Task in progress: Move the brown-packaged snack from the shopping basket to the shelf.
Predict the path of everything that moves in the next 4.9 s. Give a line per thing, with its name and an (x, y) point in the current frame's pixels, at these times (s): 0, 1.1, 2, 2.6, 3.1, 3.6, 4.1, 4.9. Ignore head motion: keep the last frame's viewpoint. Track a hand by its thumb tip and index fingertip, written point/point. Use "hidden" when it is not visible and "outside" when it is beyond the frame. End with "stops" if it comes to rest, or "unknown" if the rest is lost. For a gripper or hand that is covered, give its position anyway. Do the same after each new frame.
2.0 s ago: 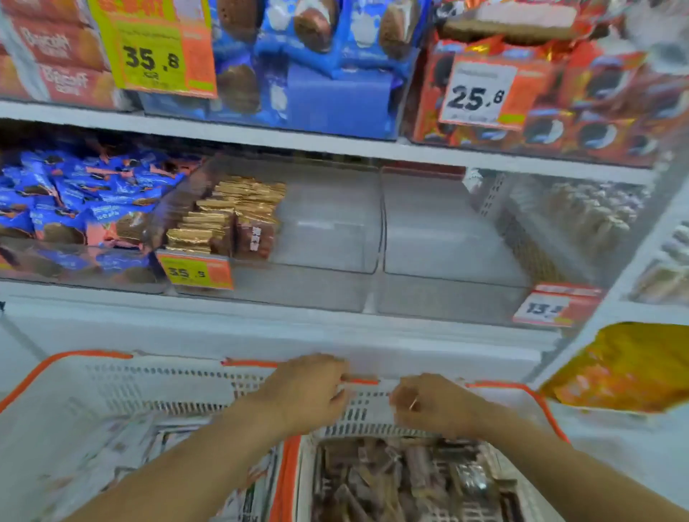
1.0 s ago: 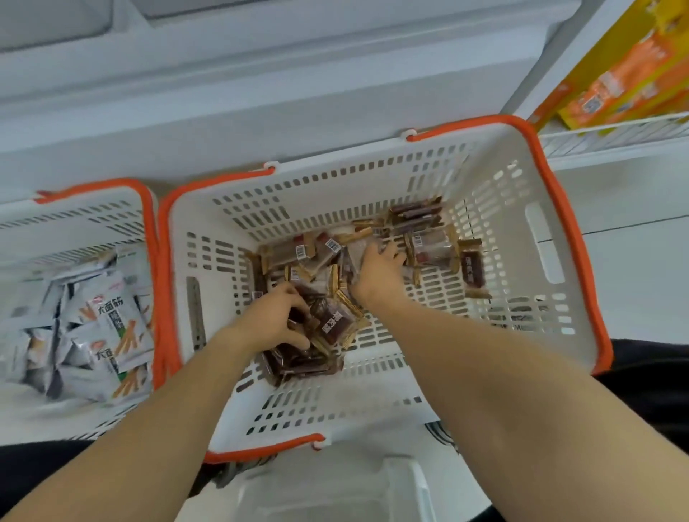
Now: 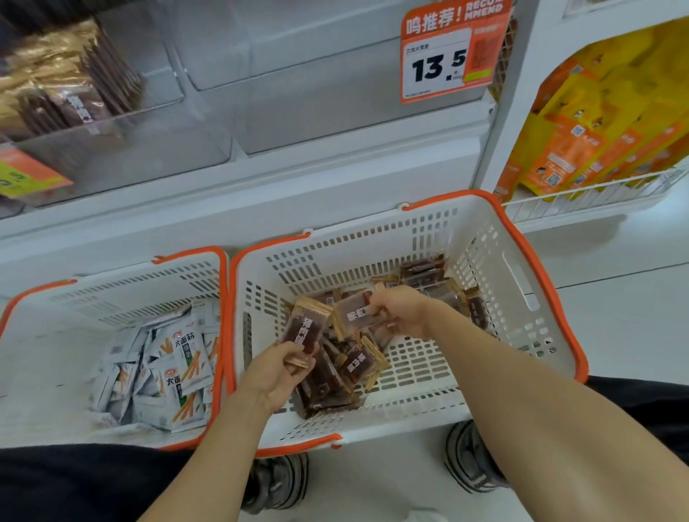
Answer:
stack of brown snack packets: (306, 332) (312, 358) (307, 355) (322, 349) (318, 355) (285, 319) (280, 316) (314, 352)
left hand: (307, 351)/(306, 336) (321, 346)/(322, 349) (309, 339)/(322, 343) (337, 348)/(334, 355) (338, 350)/(334, 349) (285, 305)/(306, 309) (285, 309)/(306, 305) (330, 344)/(324, 347)
right hand: (369, 313)/(369, 312) (366, 349)/(373, 338) (354, 297)/(353, 296) (339, 330)/(340, 324) (378, 348)/(386, 336) (306, 328)/(311, 307) (310, 314)/(311, 312) (360, 361)/(374, 348)

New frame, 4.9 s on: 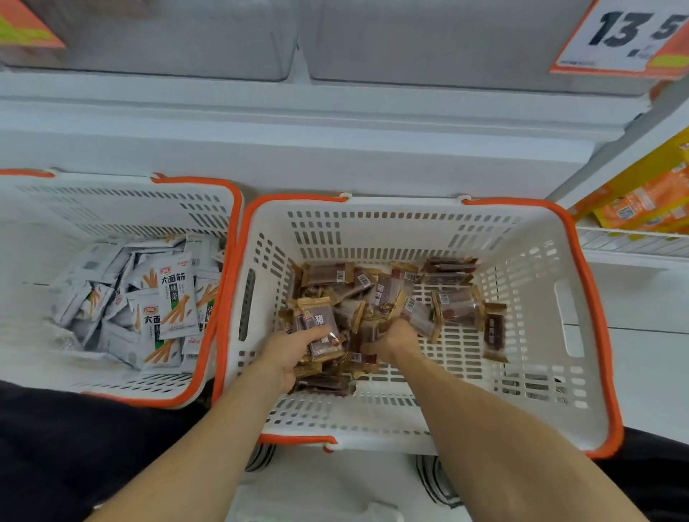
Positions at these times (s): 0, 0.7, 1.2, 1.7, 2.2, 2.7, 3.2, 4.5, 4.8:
stack of brown snack packets: (315, 330) (314, 306) (331, 297) (249, 200) outside outside outside hidden hidden
stack of brown snack packets: hidden hidden hidden hidden hidden hidden hidden (325, 340) (329, 320)
left hand: (337, 328)/(326, 327) (325, 299)/(328, 297) (338, 287)/(338, 283) (238, 199)/(242, 178) (7, 10)/outside outside (0, 13)/outside (323, 354)/(325, 322) (339, 330)/(321, 328)
right hand: (359, 349)/(377, 339) (339, 310)/(337, 295) (336, 307)/(311, 284) (249, 234)/(231, 177) outside outside outside (343, 361)/(354, 362) (358, 337)/(360, 332)

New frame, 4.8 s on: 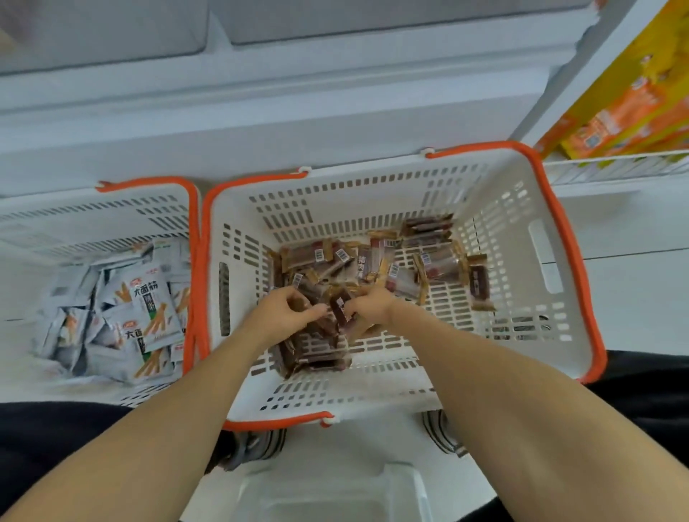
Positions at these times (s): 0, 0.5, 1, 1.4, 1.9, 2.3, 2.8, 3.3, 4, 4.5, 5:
stack of brown snack packets: (313, 301) (308, 307) (318, 317) (303, 317) (299, 318) (303, 298) (303, 304) (307, 315) (296, 285) (298, 307) (303, 323)
left hand: (325, 309)/(308, 311) (307, 301)/(295, 292) (305, 284)/(325, 295) (311, 312)/(315, 308) (310, 305)/(310, 303) (297, 273)/(312, 273) (308, 303)/(310, 300) (315, 310)/(312, 308) (298, 278)/(310, 267) (303, 304)/(299, 293) (311, 312)/(298, 308)
right hand: (346, 313)/(349, 307) (345, 303)/(355, 288) (328, 305)/(340, 291) (356, 277)/(357, 277) (335, 275)/(351, 268) (327, 296)/(315, 274) (344, 257)/(348, 255) (310, 265)/(328, 266) (322, 279)/(328, 267) (350, 282)/(350, 277) (343, 270)/(356, 266)

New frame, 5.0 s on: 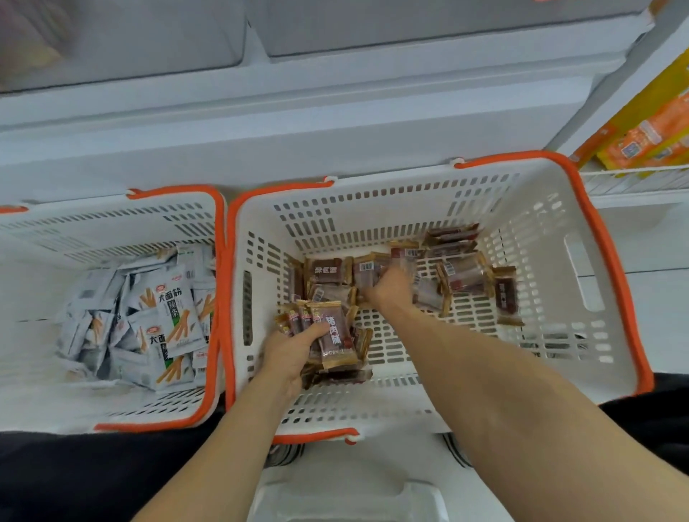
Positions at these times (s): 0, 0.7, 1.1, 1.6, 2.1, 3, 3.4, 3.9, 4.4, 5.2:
stack of brown snack packets: (325, 334) (308, 178) (202, 77) (231, 30) (309, 60) (250, 33) outside outside outside outside
left hand: (334, 323)/(320, 318) (319, 157)/(331, 155) outside outside outside outside outside outside outside outside
right hand: (364, 280)/(377, 276) (399, 146)/(382, 111) (402, 5)/outside (379, 54)/(372, 5) (360, 18)/(330, 34) (214, 53)/outside outside outside outside outside

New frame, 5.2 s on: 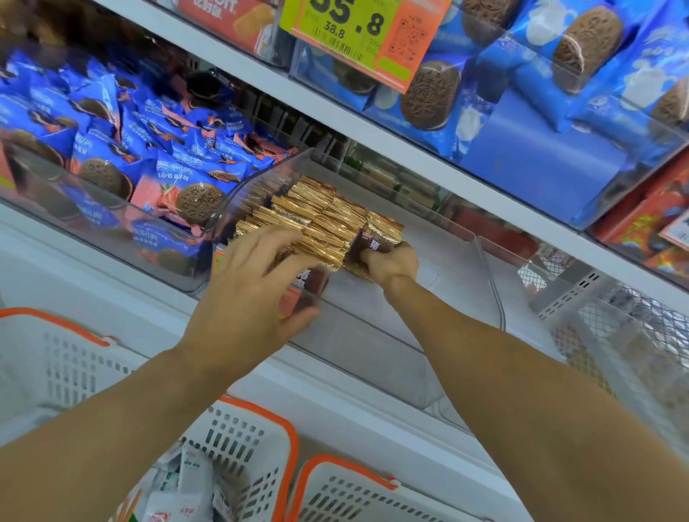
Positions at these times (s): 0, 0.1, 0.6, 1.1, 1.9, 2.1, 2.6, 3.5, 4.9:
stack of brown snack packets: (377, 241) (378, 240) (373, 240) (373, 242) (355, 251) (355, 251) (355, 251) (355, 251) hidden
left hand: (313, 311)/(307, 269) (317, 307)/(293, 261) (318, 307)/(291, 272) (315, 308)/(287, 273) outside outside outside outside outside
right hand: (364, 254)/(386, 249) (363, 253)/(385, 244) (369, 259)/(381, 244) (364, 257)/(392, 244) outside outside outside outside outside

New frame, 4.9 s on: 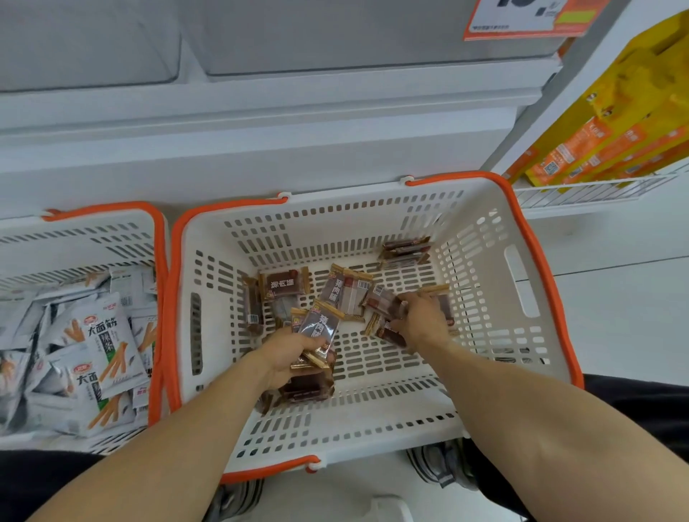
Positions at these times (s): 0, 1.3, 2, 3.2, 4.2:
stack of brown snack packets: (315, 330) (331, 325) (327, 314) (321, 320) (315, 324)
left hand: (327, 342)/(330, 338) (338, 326)/(332, 318) (327, 312)/(316, 306) (333, 312)/(334, 313) (331, 313)/(310, 318)
right hand: (393, 320)/(400, 296) (365, 307)/(373, 308) (362, 309)/(359, 306) (393, 305)/(416, 291) (369, 321)/(385, 298)

